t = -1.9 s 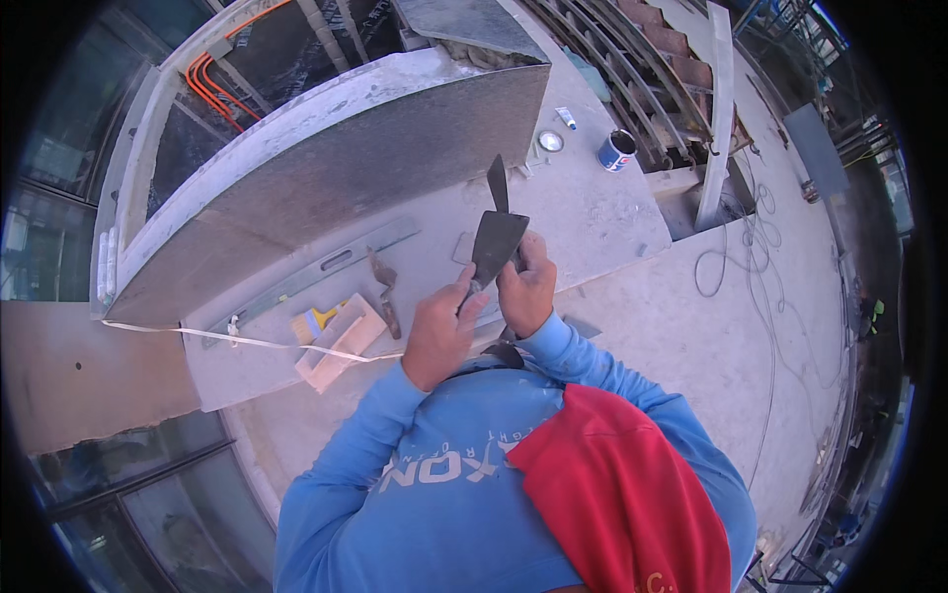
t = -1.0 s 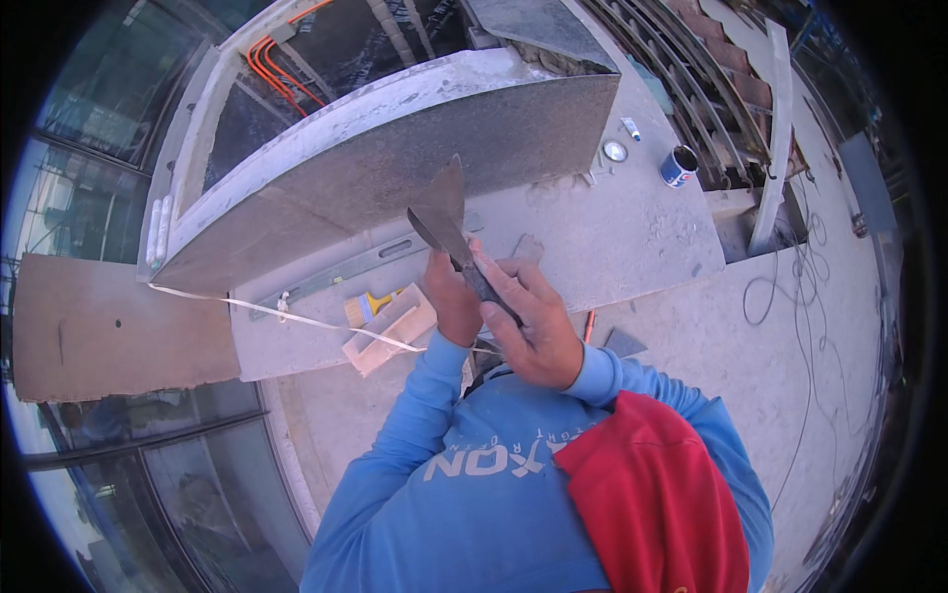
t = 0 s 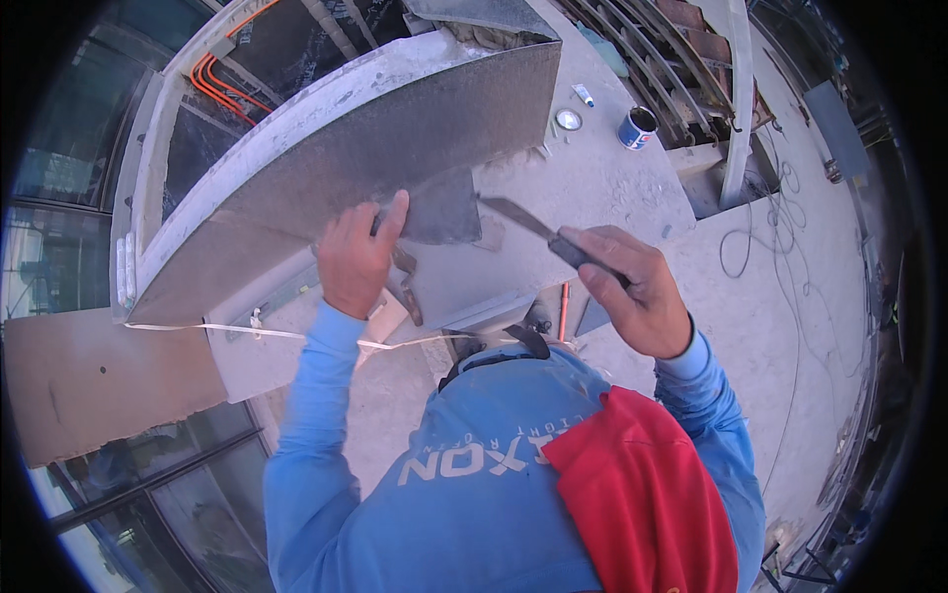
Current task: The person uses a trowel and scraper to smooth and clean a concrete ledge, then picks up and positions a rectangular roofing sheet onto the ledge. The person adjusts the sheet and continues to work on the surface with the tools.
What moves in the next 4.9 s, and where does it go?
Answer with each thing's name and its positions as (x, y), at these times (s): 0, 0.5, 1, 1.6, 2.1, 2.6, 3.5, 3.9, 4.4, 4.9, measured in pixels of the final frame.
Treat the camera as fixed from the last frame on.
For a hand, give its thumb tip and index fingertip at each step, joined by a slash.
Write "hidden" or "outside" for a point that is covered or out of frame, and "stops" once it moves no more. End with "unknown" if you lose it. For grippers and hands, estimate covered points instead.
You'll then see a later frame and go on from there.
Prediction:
wide-blade scraper: (430, 215) (432, 223) (415, 260) (361, 391) (358, 534) (397, 557) (524, 263) (554, 193) stops
narrower-blade scraper: (548, 237) (584, 171) (496, 324) (449, 338) (373, 464) (351, 524) (534, 273) (551, 206) (542, 208) (542, 208)
left hand: (378, 228)/(400, 193) (420, 261)/(415, 226) (439, 310)/(439, 296) (397, 407)/(341, 411) (388, 531)/(364, 540) (417, 552)/(404, 558) (474, 388)/(465, 365) (478, 375)/(459, 359) (460, 382)/(452, 377) (443, 401)/(437, 391)
right hand: (591, 275)/(570, 240) (615, 187)/(595, 169) (464, 288)/(465, 314) (485, 344)/(447, 325) (381, 476)/(355, 463) (366, 539)/(350, 524) (534, 304)/(542, 287) (542, 222)/(564, 201) (513, 272)/(525, 256) (531, 279)/(539, 278)

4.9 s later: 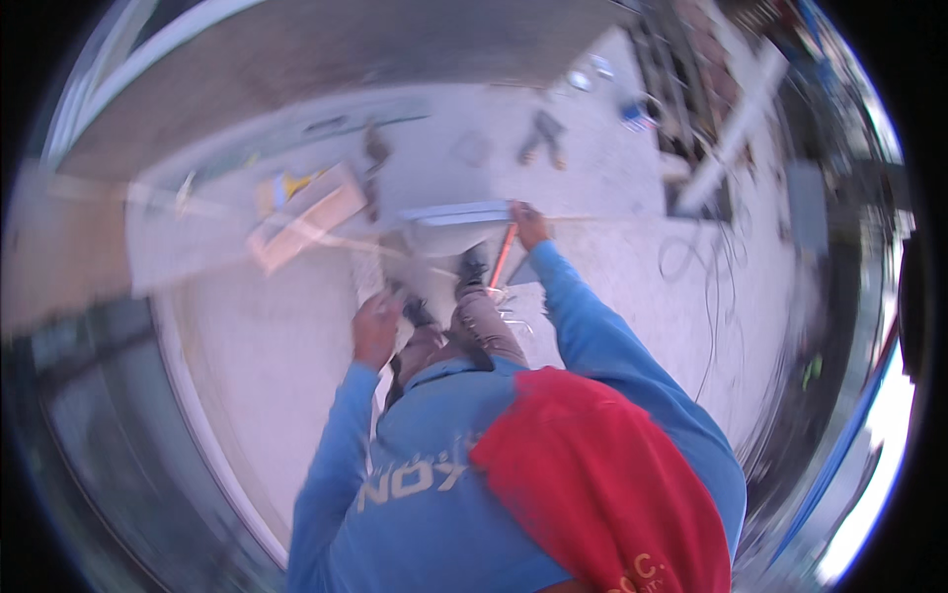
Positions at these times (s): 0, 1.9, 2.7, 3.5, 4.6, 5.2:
long white tape strip: (281, 222) (117, 253) (71, 376) (120, 389) (139, 256) (85, 218)
wooden hand float: (307, 216) (307, 216) (307, 216) (307, 216) (307, 216) (252, 212)
left hand: (396, 304)/(387, 294) (252, 339)/(259, 343) unknown
right hand: (510, 202)/(513, 206) (378, 320)/(391, 311) (448, 369)/(459, 369) (398, 312)/(415, 301) (482, 316)/(493, 316) (462, 363)/(473, 361)

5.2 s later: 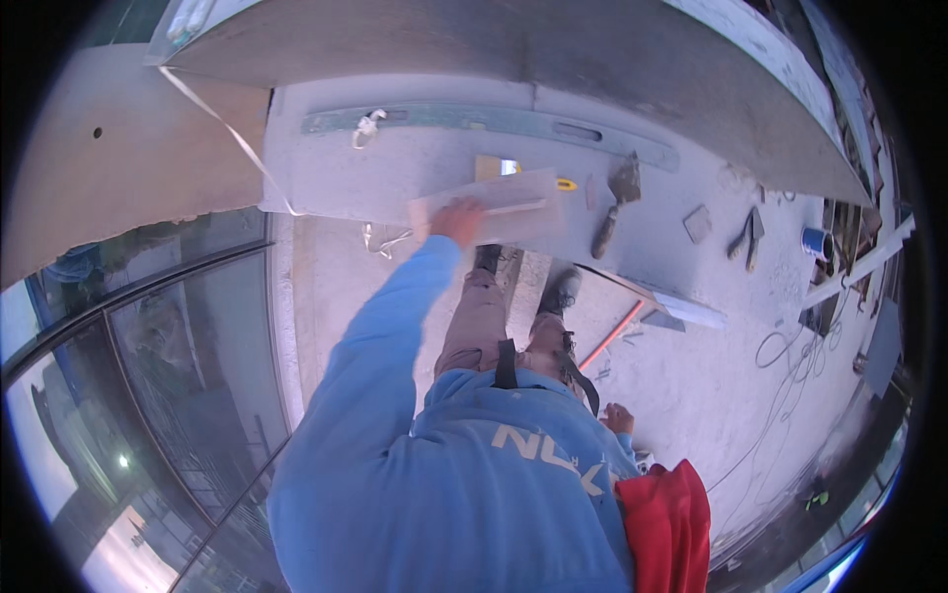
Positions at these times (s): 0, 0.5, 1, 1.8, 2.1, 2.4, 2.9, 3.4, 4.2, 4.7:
wooden hand float: (489, 209) (337, 179) stops
yellow paintbrush: (511, 169) (517, 179) (487, 178) stops
long green spirit level: (496, 120) (496, 120) (496, 120) (519, 133) (498, 112) (523, 101) (599, 214) (649, 226) hidden hidden
left hand: (467, 217)/(473, 208) (494, 200)/(495, 174) (436, 174)/(437, 161) (467, 133)/(474, 113) (422, 126)/(425, 93) (412, 112)/(407, 74) (447, 127)/(427, 102) (475, 110)/(469, 81) (801, 236)/(833, 215) (467, 378)/(449, 372)
right hand: (606, 405)/(611, 402) (607, 324)/(616, 316) (580, 395)/(586, 398) (576, 393)/(585, 396) (602, 345)/(620, 337) (698, 222)/(731, 150) (791, 415)/(807, 404) (806, 429)/(833, 431) (846, 264)/(864, 258) (864, 125)/(870, 137)

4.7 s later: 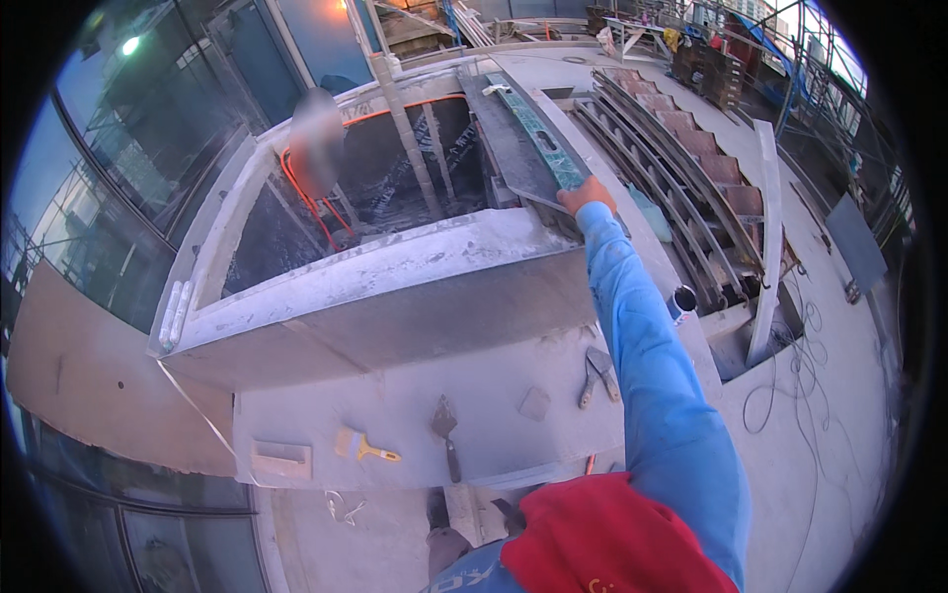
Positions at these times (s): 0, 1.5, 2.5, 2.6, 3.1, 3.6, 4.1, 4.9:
yellow paintbrush: (363, 448) (316, 432) (281, 426) stops
pointed masonry trowel: (447, 434) (447, 434) (338, 419) (318, 414) (307, 416) stops
small grey square pad: (535, 403) (535, 403) (535, 403) (535, 403) (535, 403) (535, 403) (533, 410) (384, 429)
small reddish scrap: (434, 430) (434, 430) (434, 430) (434, 430) (434, 430) (449, 411) (447, 407) (442, 401)
left hand: (401, 592)/(388, 590) (322, 435)/(322, 430) (308, 539)/(305, 539) (314, 513)/(314, 511) (378, 443)/(369, 442) (463, 416)/(455, 401) (532, 416)/(535, 396) (457, 426)/(457, 406)
right hand: (562, 194)/(586, 190) (427, 562)/(440, 540) (334, 440)/(345, 425) (321, 440)/(330, 416) (468, 483)/(483, 468) (520, 541)/(532, 525) (600, 447)/(632, 430) (588, 398)/(598, 390)

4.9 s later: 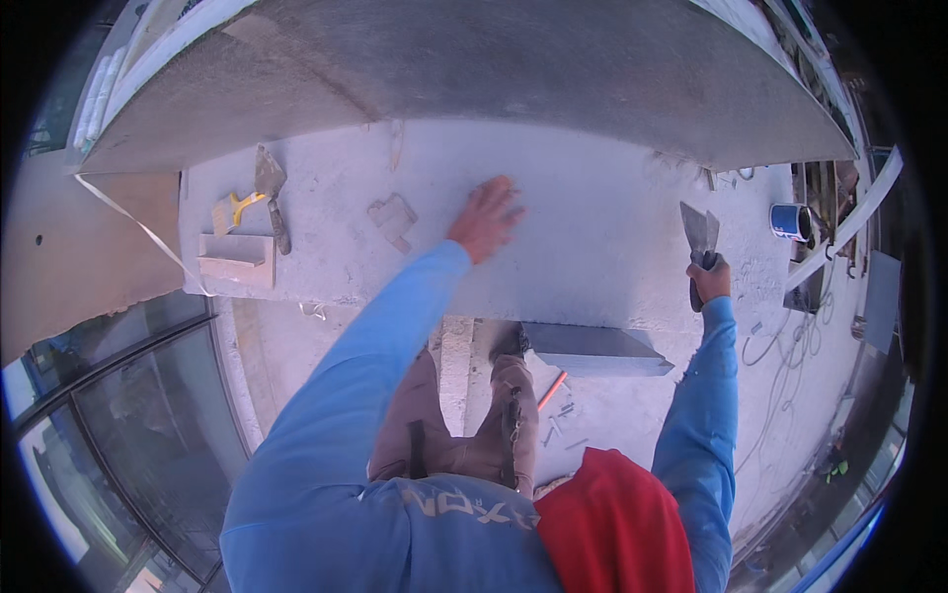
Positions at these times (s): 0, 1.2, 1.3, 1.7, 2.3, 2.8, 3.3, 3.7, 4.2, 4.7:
wide-blade scraper: (698, 245) (357, 201) stops
narrower-blade scraper: (707, 252) (379, 227) (356, 227) stops
small reddish scrap: (496, 188) (310, 203) stops
grey cut tile panel: (590, 342) (590, 342) (590, 342) (590, 342) (590, 342) (590, 342) (600, 336) (599, 337) (586, 324) (604, 340)
dark cut tile panel: (604, 365) (604, 365) (604, 365) (604, 365) (604, 365) (604, 365) (604, 365) (626, 362) (616, 368) (591, 396)
left hand: (507, 231)/(516, 201) (420, 137)/(403, 136) (422, 134)/(405, 136) (413, 131)/(393, 133) (323, 167)/(311, 156) (498, 322)/(507, 299) (596, 349)/(589, 329) (595, 349)/(583, 321) (598, 355)/(584, 319) (601, 353)/(593, 313)
right hand: (691, 266)/(701, 261) (412, 313)/(430, 285) (442, 356)/(460, 333) (464, 399)/(478, 380) (475, 392)/(492, 375) (557, 405)/(565, 408) (612, 385)/(626, 379) (624, 341)/(647, 345) (620, 340)/(650, 330) (615, 389)/(636, 388)

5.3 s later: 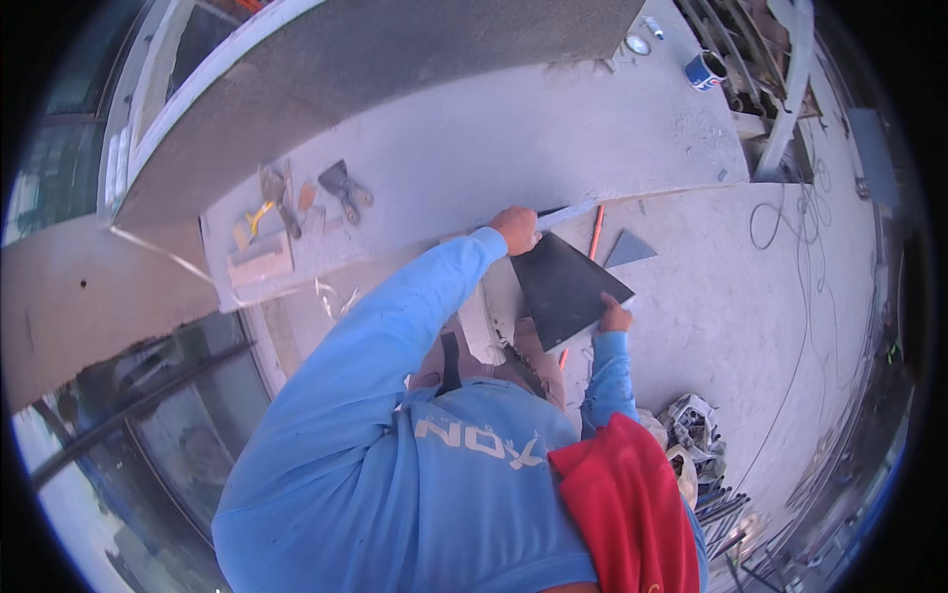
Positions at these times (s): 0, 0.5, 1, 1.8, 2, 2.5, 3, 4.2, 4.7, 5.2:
grey cut tile panel: (555, 218) (528, 244) (514, 252) (406, 303) (377, 320) (340, 311) (336, 297) (320, 278) stops
dark cut tile panel: (567, 289) (578, 299) (588, 293) (577, 290) (570, 285) (554, 269) (558, 265) (563, 279) (571, 271) (560, 266)
left hand: (539, 236)/(526, 228) (518, 271)/(507, 264) (508, 274)/(493, 262) (376, 357)/(365, 345) (337, 378)/(328, 370) (303, 341)/(296, 333) (283, 335)/(282, 325) (411, 371)/(388, 356) (443, 341)/(426, 330) (495, 321)/(483, 318)
right hand: (605, 294)/(606, 290) (597, 302)/(598, 303) (599, 296)/(599, 292) (604, 294)/(603, 300) (604, 279)/(602, 288) (597, 245)/(604, 250) (624, 234)/(621, 235) (557, 284)/(574, 279) (573, 287)/(580, 278) (572, 284)/(578, 272)

